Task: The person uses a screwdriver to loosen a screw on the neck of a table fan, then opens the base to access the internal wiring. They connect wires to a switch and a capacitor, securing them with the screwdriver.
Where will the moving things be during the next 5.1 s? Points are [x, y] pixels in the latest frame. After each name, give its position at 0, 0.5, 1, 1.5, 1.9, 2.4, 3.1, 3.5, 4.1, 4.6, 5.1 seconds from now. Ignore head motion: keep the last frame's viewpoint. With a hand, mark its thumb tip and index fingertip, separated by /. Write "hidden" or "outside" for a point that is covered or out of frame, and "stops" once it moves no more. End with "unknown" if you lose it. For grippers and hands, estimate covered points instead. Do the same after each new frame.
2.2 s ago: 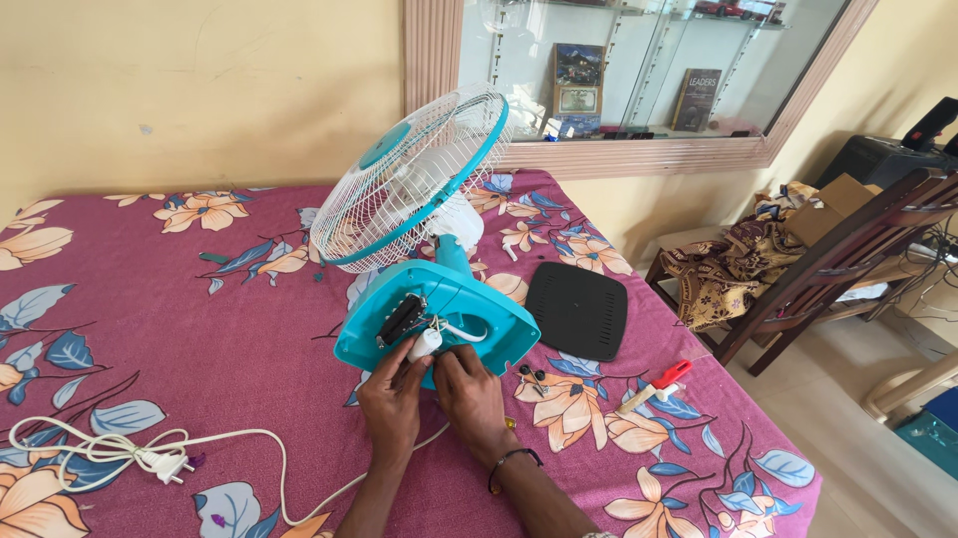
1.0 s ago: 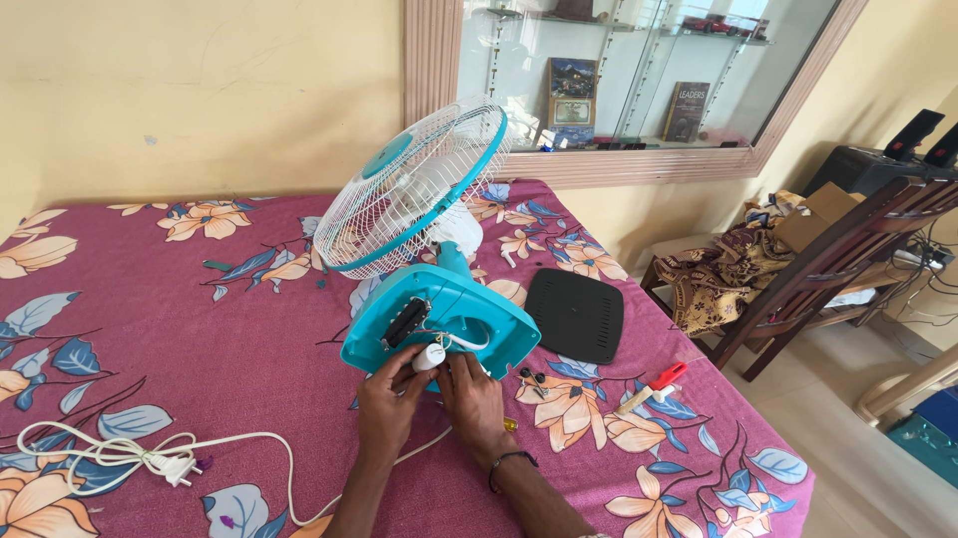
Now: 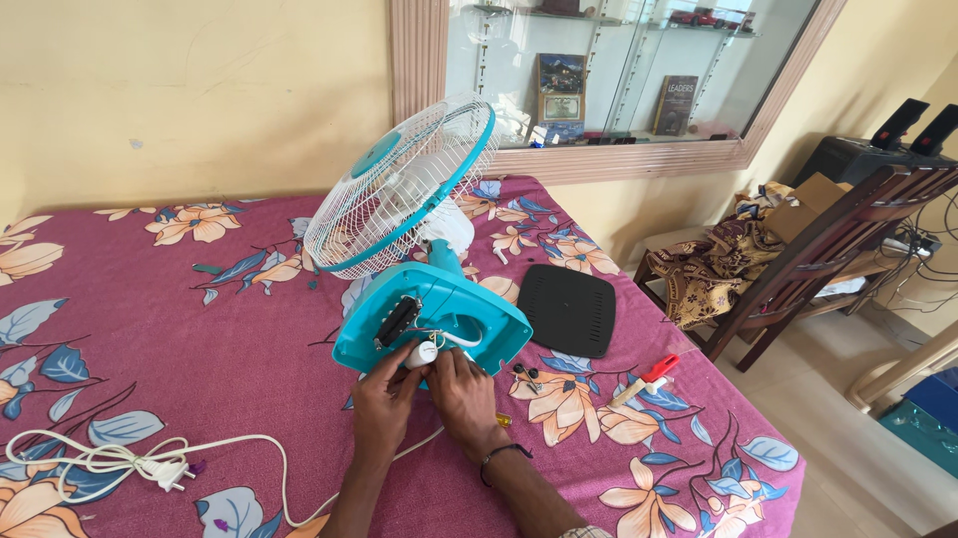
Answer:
yellow-handled screwdriver: [501, 420] [501, 420] [479, 420] [518, 405] [525, 409] [518, 373] [483, 348] [476, 364] [482, 395] [472, 396] [463, 382]
right hand: [429, 367]/[438, 364] [465, 371]/[473, 370] [479, 427]/[485, 409] [513, 412]/[508, 394] [520, 415]/[512, 396] [501, 389]/[487, 362] [472, 378]/[476, 353] [464, 393]/[463, 375] [461, 401]/[461, 381] [453, 402]/[455, 383] [448, 395]/[441, 382]

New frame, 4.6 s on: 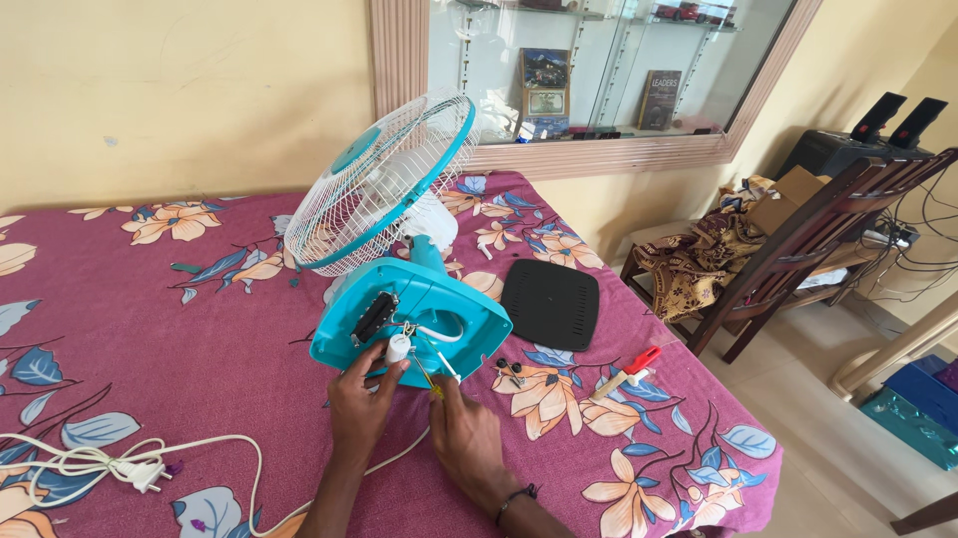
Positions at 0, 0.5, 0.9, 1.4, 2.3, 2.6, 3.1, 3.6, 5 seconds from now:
right hand: [436, 398]/[437, 379] [430, 391]/[424, 379] [426, 388]/[412, 382] [421, 394]/[419, 388] [437, 385]/[416, 390] [438, 389]/[415, 395] [432, 395]/[426, 370] stops

